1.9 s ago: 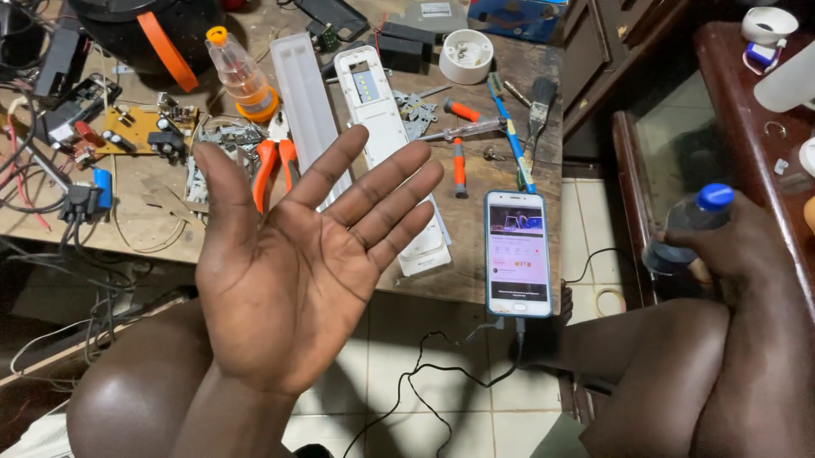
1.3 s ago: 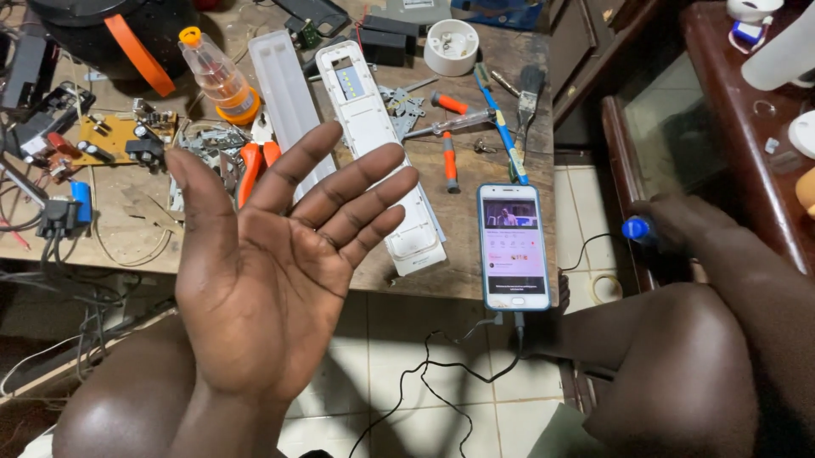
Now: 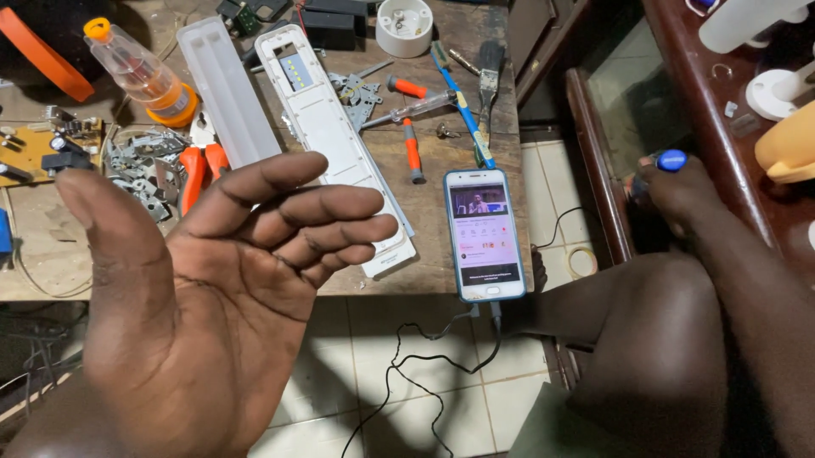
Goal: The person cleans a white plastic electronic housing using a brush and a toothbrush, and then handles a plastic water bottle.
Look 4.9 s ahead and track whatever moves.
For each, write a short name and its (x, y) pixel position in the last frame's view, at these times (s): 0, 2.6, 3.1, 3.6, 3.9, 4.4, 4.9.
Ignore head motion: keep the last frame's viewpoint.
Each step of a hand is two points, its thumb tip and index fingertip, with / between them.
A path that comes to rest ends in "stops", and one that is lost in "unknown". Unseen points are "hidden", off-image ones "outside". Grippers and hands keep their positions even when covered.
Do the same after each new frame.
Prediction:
clear water bottle with blue cap: (652, 178) (422, 144) stops
left hand: (65, 204)/(325, 173) outside/(50, 152) outside/(64, 125) (91, 261)/(202, 164) (2, 182)/(87, 136) (218, 218)/(214, 227) (230, 223)/(228, 228)
right hand: (638, 163)/(636, 172) (482, 157)/(479, 163) outside (140, 281)/(144, 158) (175, 283)/(152, 234) (396, 143)/(404, 142) (378, 197)/(411, 177)

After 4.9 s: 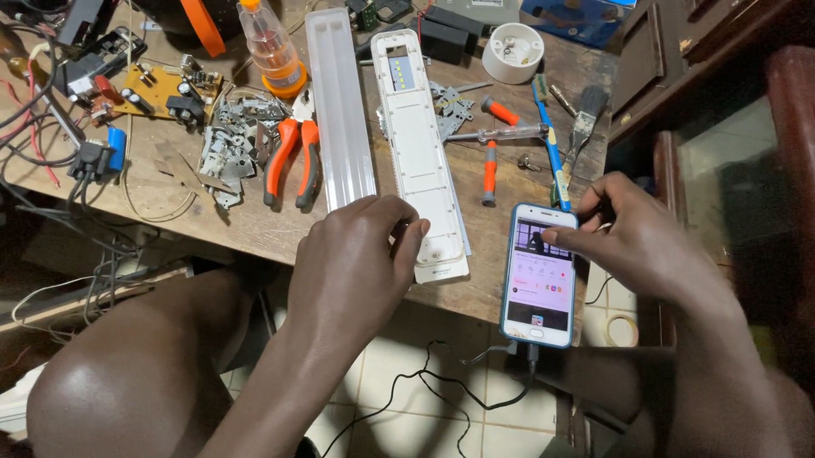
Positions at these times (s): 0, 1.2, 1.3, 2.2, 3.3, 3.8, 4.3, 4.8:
blue and yellow toothbrush: (551, 144) (551, 144) (551, 144) (551, 144) (551, 144) (611, 73) (552, 74) (511, 89)
left hand: (418, 226)/(408, 229) (420, 228)/(413, 230) (419, 228)/(412, 230) (404, 239)/(414, 227) (420, 229)/(397, 219) (411, 226)/(402, 215) (419, 232)/(407, 223) (409, 231)/(404, 222)
right hand: (546, 236)/(581, 224) (547, 235)/(585, 224) (551, 227)/(587, 225) (557, 224)/(585, 223) (550, 179)/(576, 178) (623, 122)/(615, 104) (551, 96)/(557, 79) (548, 128)/(540, 113)

